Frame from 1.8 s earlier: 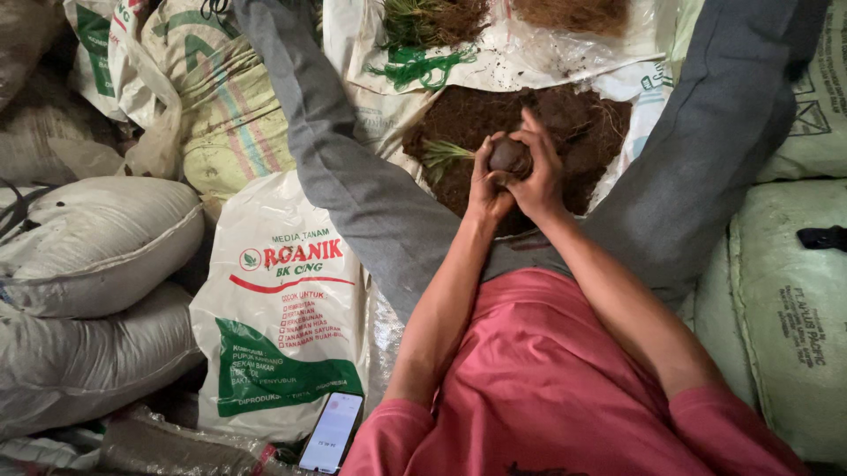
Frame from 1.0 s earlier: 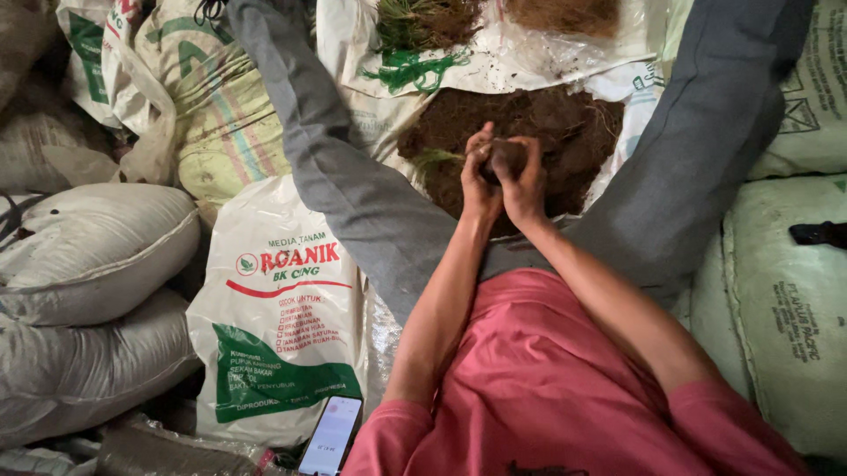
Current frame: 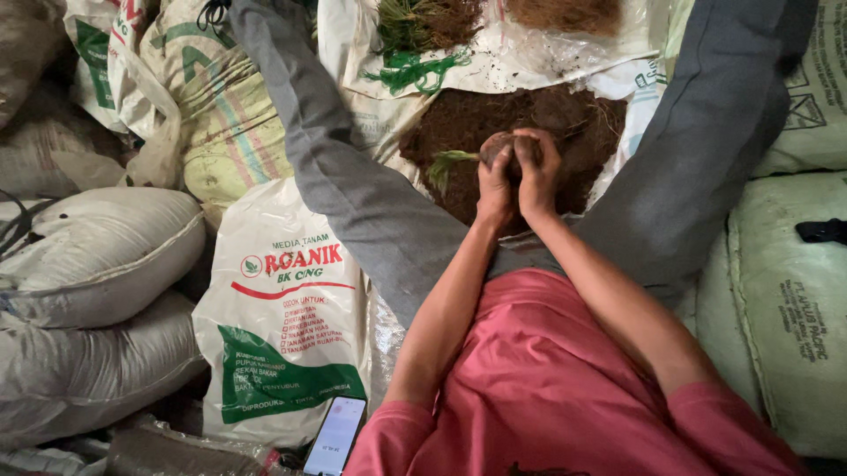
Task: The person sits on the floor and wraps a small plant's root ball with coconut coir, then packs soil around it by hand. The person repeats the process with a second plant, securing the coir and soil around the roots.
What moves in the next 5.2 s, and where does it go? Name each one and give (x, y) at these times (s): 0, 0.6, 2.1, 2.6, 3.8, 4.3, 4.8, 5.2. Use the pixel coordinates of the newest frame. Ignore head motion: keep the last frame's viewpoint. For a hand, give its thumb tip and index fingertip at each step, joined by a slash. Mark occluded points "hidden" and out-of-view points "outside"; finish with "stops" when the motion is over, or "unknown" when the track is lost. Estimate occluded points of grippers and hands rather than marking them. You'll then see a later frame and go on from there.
left hand: (504, 150)/(507, 137) (511, 151)/(505, 136) (487, 149)/(506, 131) (503, 152)/(508, 124) (501, 155)/(497, 120) (507, 154)/(504, 125) (505, 152)/(511, 131) (493, 144)/(505, 128)

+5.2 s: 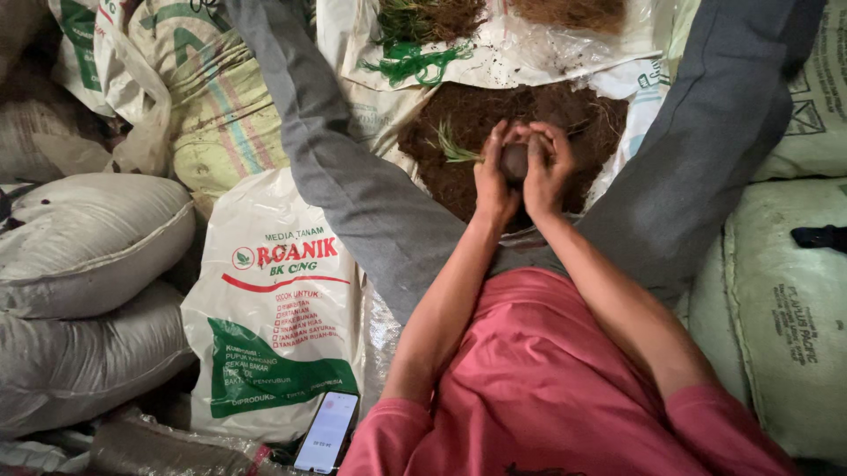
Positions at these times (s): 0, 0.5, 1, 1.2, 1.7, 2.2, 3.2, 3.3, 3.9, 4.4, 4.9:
right hand: (533, 139)/(532, 129) (533, 139)/(529, 129) (531, 151)/(531, 132) (537, 145)/(534, 127) (533, 155)/(528, 131) (537, 151)/(538, 130) (496, 159)/(511, 127) (504, 154)/(517, 125) (522, 150)/(526, 131) (523, 148)/(540, 124) (509, 149)/(525, 131)

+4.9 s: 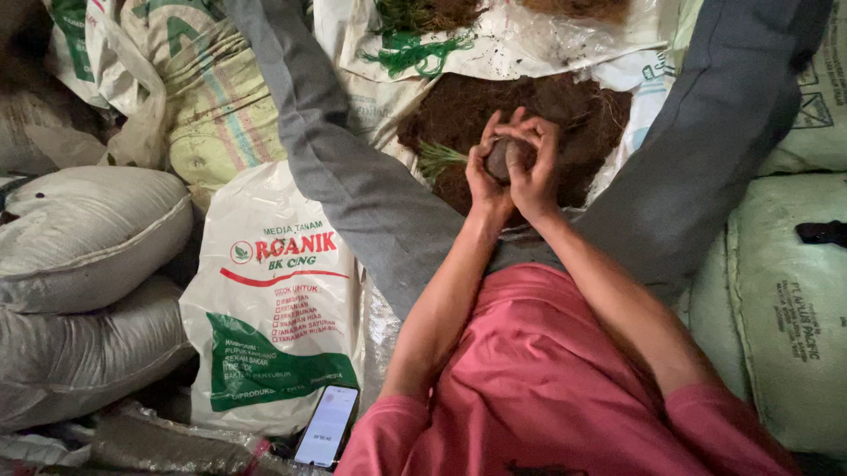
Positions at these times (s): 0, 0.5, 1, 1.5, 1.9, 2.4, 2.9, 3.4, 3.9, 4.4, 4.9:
soil ball with green seedling: (503, 160) (520, 153) (523, 147) (520, 150) (519, 151) (520, 151) (514, 157) (513, 161) (510, 160) (509, 162) (514, 167)
left hand: (484, 144)/(500, 113) (496, 128)/(529, 133) (498, 132)/(517, 126) (501, 131)/(518, 128) (505, 134)/(520, 130) (504, 135)/(520, 132) (500, 130)/(517, 127) (501, 137)/(519, 133) (501, 135)/(520, 130) (501, 142)/(519, 142) (504, 145)/(518, 144)
right hand: (508, 142)/(524, 124) (512, 149)/(542, 114) (513, 151)/(531, 121) (507, 151)/(521, 126) (531, 141)/(524, 128) (539, 133)/(522, 125) (510, 145)/(508, 129) (501, 160)/(509, 127) (521, 151)/(513, 116) (508, 141)/(520, 102) (537, 126)/(542, 101)

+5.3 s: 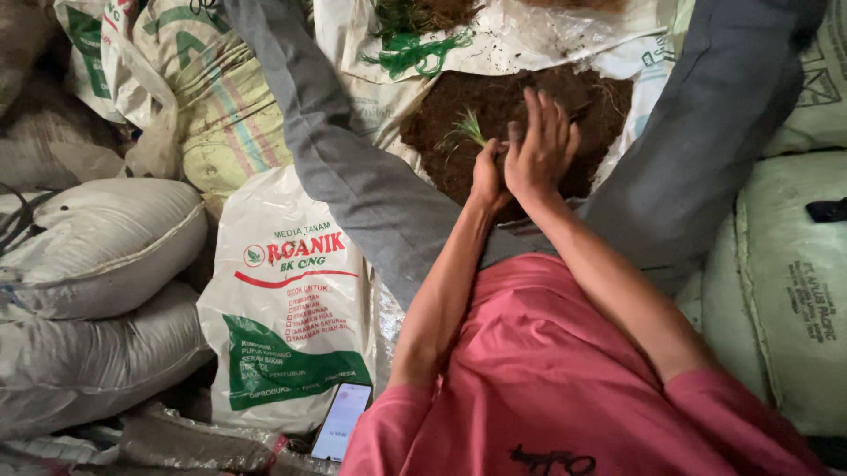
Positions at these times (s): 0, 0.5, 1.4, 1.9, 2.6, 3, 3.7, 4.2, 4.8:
soil ball with green seedling: (503, 165) (510, 161) (519, 145) (515, 140) (522, 132) (524, 145) stops
left hand: (500, 140)/(519, 142) (491, 134)/(512, 136) (497, 121)/(519, 129) (484, 123)/(513, 134) (505, 131)/(508, 127) (519, 127)/(518, 113) (497, 124)/(503, 106) (488, 129)/(510, 113) (502, 129)/(499, 97)
right hand: (514, 123)/(532, 93) (549, 109)/(521, 109) (547, 114)/(519, 114) (542, 119)/(513, 123) (534, 120)/(530, 111) (539, 123)/(532, 122) (530, 128)/(523, 124) (531, 132)/(520, 127) (535, 126)/(522, 123)

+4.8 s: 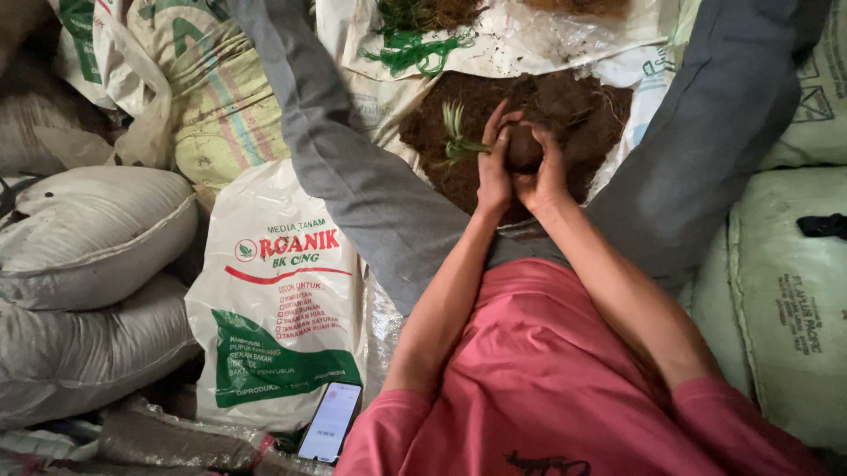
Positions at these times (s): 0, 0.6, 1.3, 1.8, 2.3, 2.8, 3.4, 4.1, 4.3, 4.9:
left hand: (506, 133)/(504, 101) (507, 135)/(521, 117) (483, 133)/(505, 112) (494, 136)/(498, 114) (508, 144)/(509, 121) (511, 141)/(507, 120) (535, 152)/(511, 128) (532, 147)/(507, 130) (506, 140)/(510, 134) (506, 142)/(515, 134)
right hand: (540, 131)/(526, 127) (548, 128)/(530, 124) (550, 129)/(528, 125) (557, 128)/(516, 133) (555, 133)/(535, 126) (550, 133)/(525, 128) (543, 135)/(529, 131) (545, 137)/(530, 138) (539, 143)/(533, 138) (539, 140)/(531, 135)

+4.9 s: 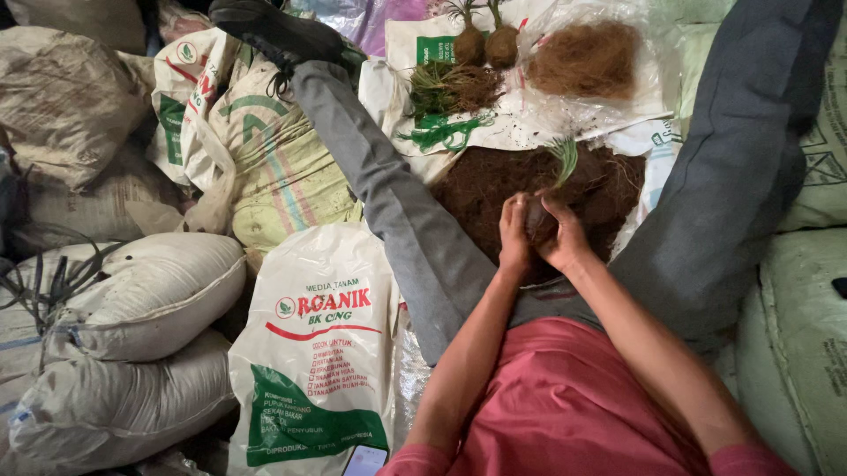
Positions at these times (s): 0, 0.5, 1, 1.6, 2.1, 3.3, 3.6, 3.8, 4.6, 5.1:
left hand: (519, 203)/(528, 196) (508, 198)/(523, 202) (509, 200)/(511, 193) (520, 196)/(517, 193) (531, 204)/(519, 194) (537, 204)/(527, 189) (515, 197)/(522, 193) (543, 214)/(521, 188) (531, 205)/(519, 195) (535, 209)/(522, 193)

